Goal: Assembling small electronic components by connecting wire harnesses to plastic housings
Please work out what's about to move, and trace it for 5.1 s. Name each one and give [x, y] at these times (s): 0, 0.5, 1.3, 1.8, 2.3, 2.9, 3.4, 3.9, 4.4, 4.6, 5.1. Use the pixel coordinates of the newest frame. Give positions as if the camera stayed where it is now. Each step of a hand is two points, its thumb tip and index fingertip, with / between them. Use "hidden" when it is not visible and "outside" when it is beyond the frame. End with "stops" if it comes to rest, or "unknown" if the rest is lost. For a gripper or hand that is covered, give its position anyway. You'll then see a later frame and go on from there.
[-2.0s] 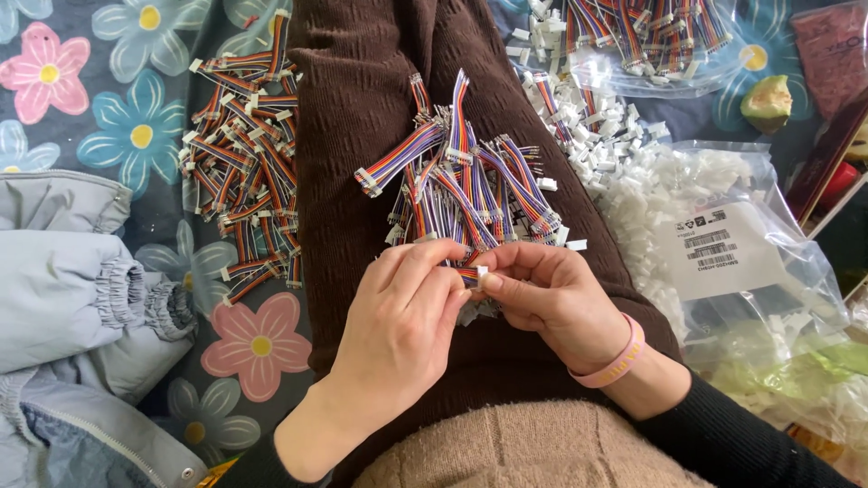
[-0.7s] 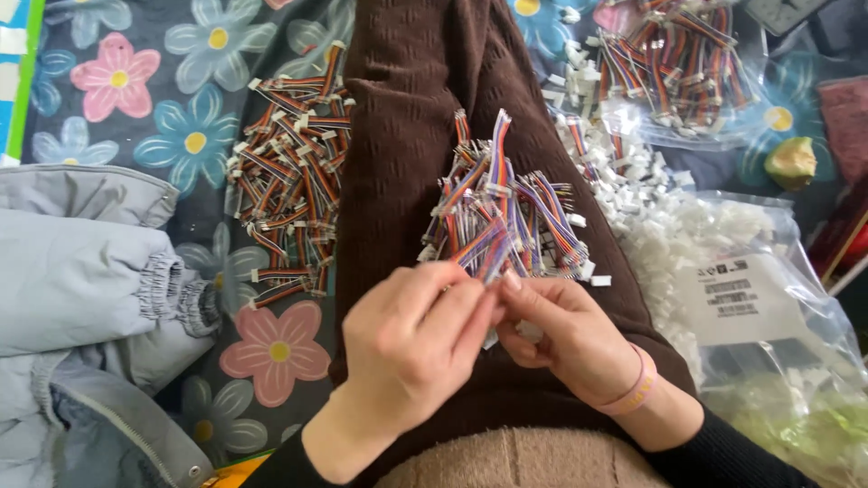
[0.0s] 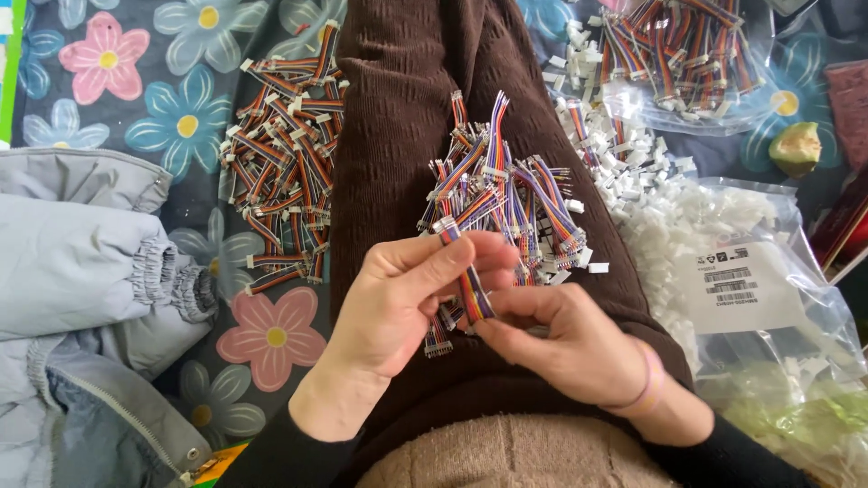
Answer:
multicolored ribbon wire harness: [465, 275] [484, 326] [489, 305] [480, 300] [491, 326] [469, 319] stops
left hand: [464, 251]/[496, 244] [522, 308]/[532, 318] [499, 320]/[506, 318] [484, 315]/[496, 307] [498, 342]/[512, 340] [483, 330]/[474, 349] [477, 323]/[468, 344] stops
right hand: [479, 329]/[505, 352] [521, 276]/[506, 292] [515, 282]/[495, 279] [515, 296]/[493, 270] [505, 314]/[490, 280] [511, 317]/[495, 301] [512, 310]/[498, 290] stops

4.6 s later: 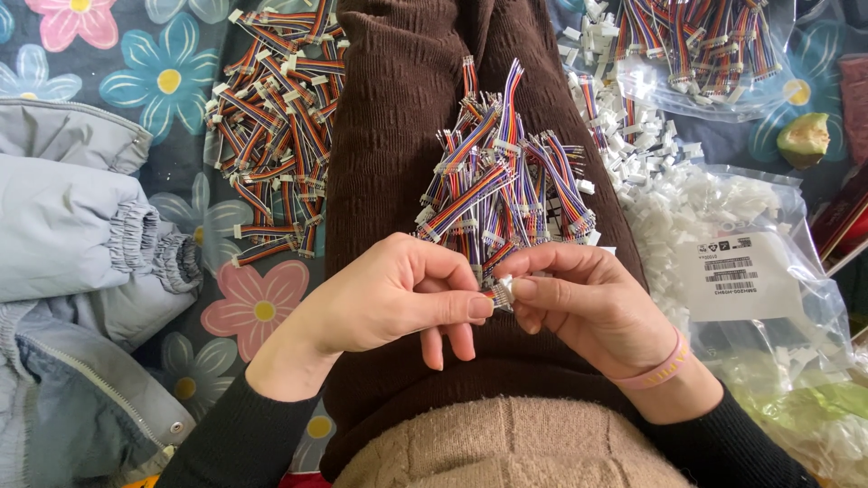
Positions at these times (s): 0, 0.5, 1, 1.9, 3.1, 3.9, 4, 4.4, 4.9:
multicolored ribbon wire harness: [479, 297] [479, 296] [475, 298] [475, 300] [477, 291] [483, 280] [481, 278] [481, 276] [458, 262]
small white plastic connector housing: [506, 286] [503, 283] [505, 284] [496, 295] [499, 281] [500, 273] [499, 274] [496, 272] [473, 258]
left hand: [488, 308]/[474, 327] [490, 310]/[476, 327] [487, 304]/[473, 322] [484, 320]/[470, 330] [489, 314]/[489, 315] [485, 294]/[454, 337] [486, 290]/[453, 329] [477, 284]/[446, 300] [456, 272]/[462, 292]
right hand: [520, 292]/[504, 276] [519, 290]/[505, 272] [520, 291]/[507, 274] [505, 298]/[494, 291] [503, 287]/[501, 276] [503, 280]/[498, 269] [499, 280]/[495, 272] [499, 277]/[496, 272] [497, 271]/[487, 256]

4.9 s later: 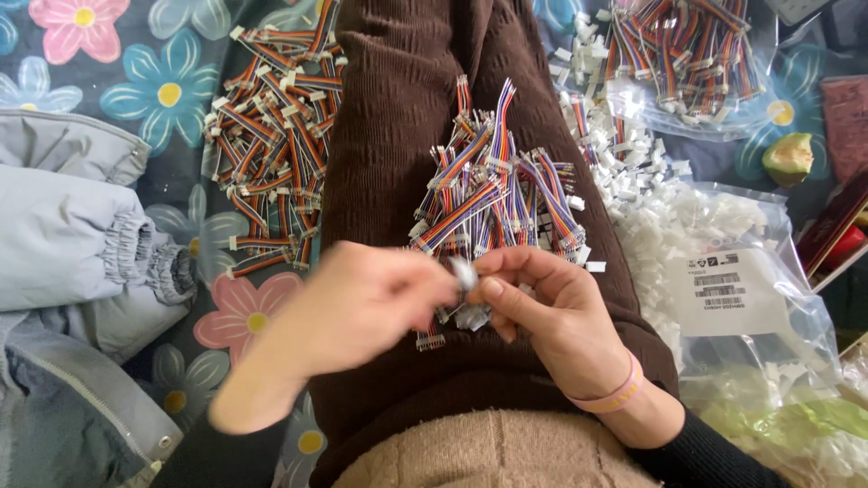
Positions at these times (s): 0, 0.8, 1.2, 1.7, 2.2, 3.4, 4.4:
multicolored ribbon wire harness: [449, 278] [460, 306] hidden hidden hidden hidden hidden
multicolored ribbon wire harness: [457, 217] [457, 217] [457, 217] [525, 240] [519, 241] [501, 327] [494, 310]
small white plastic connector housing: [464, 274] [476, 303] hidden hidden hidden hidden hidden
left hand: [447, 288]/[452, 308] [467, 315]/[420, 340] [436, 257]/[410, 220] [515, 267]/[531, 237] [486, 315]/[531, 244] [527, 321]/[550, 329] [494, 325]/[506, 327]
right hand: [488, 286]/[478, 272] [475, 312]/[467, 304] [521, 259]/[497, 251] [522, 279]/[511, 305] [515, 269]/[487, 265] [516, 268]/[500, 312] [516, 292]/[499, 290]

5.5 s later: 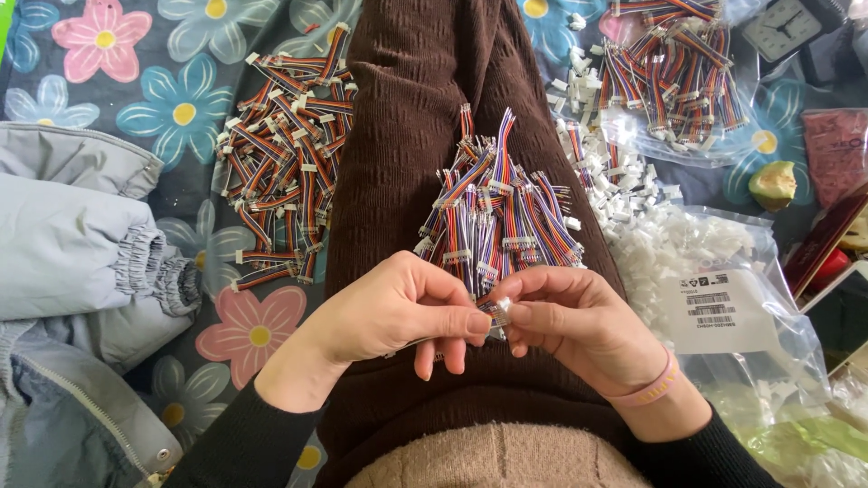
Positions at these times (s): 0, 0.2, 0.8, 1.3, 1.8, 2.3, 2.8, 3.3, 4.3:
multicolored ribbon wire harness: [475, 321] [474, 320] [475, 319] [472, 313] [482, 301] [480, 301] [480, 295] [485, 284] [485, 284]
small white plastic connector housing: [502, 308] [503, 307] [499, 303] [496, 300] [501, 296] [497, 296] [495, 291] [506, 281] [503, 283]
left hand: [488, 327]/[477, 347] [487, 321]/[477, 344] [490, 321]/[472, 340] [494, 341]/[487, 336] [491, 305]/[466, 339] [481, 311]/[452, 347] [480, 302]/[446, 315] [491, 310]/[469, 297] [482, 285]/[469, 287]
right hand: [513, 314]/[499, 304] [515, 320]/[499, 304] [503, 312]/[500, 302] [500, 311]/[498, 296] [505, 303]/[502, 294] [497, 303]/[495, 294] [494, 301]/[492, 289] [507, 290]/[504, 278] [506, 292]/[504, 282]

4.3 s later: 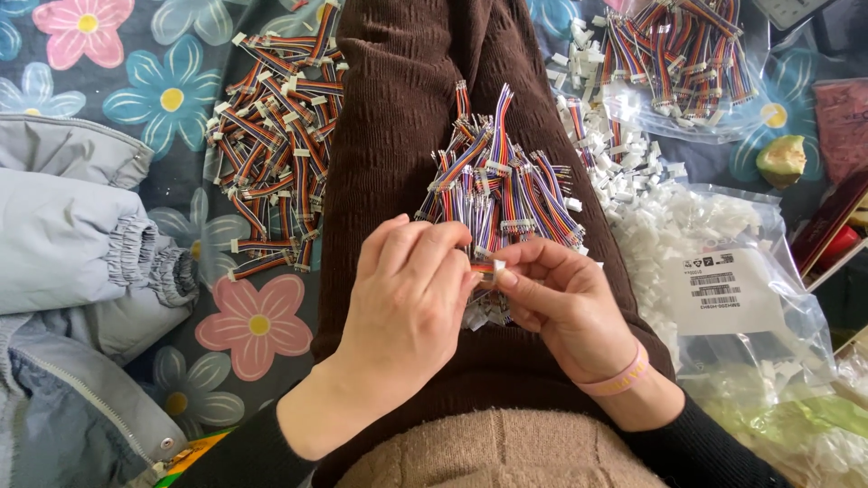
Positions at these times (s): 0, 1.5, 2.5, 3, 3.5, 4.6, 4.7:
multicolored ribbon wire harness: hidden hidden hidden [412, 278] [464, 292] [448, 291] [444, 306]
left hand: [474, 270]/[462, 272] [486, 282]/[480, 282] [471, 269]/[454, 282] [415, 308]/[392, 325] [453, 303]/[450, 318] [443, 252]/[473, 246] [449, 275]/[481, 266]
right hand: [501, 276]/[499, 266] [508, 276]/[506, 265] [493, 283]/[486, 273] [461, 322]/[460, 343] [477, 315]/[486, 349] [458, 344]/[462, 373] [485, 304]/[493, 338]

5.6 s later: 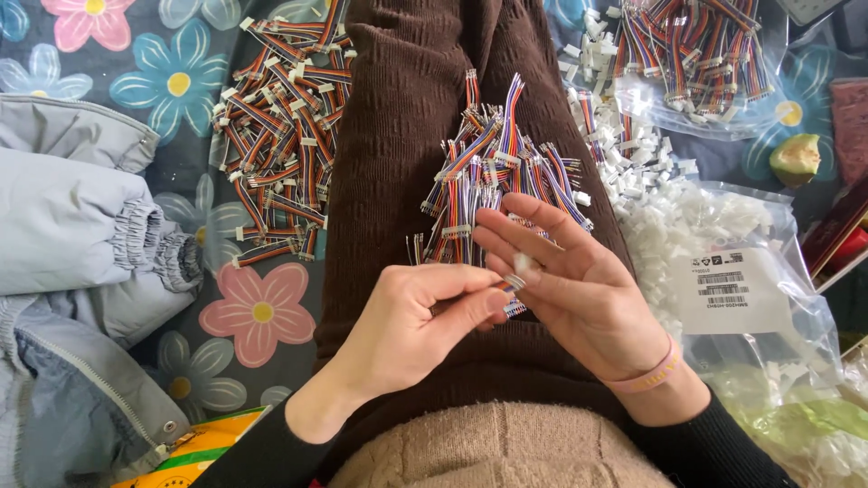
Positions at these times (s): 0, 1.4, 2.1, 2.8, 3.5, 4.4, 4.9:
multicolored ribbon wire harness: [499, 289] [476, 316] stops
small white plastic connector housing: [522, 263] hidden [513, 262] [498, 289] stops
left hand: [503, 300]/[507, 306] [505, 330]/[516, 339] [507, 329]/[511, 337] stops
right hand: [524, 279]/[512, 204] [510, 301]/[488, 308] [524, 266]/[489, 235] [510, 285]/[510, 282] [509, 296]/[493, 281] [508, 294]/[494, 283] [509, 281]/[494, 279]

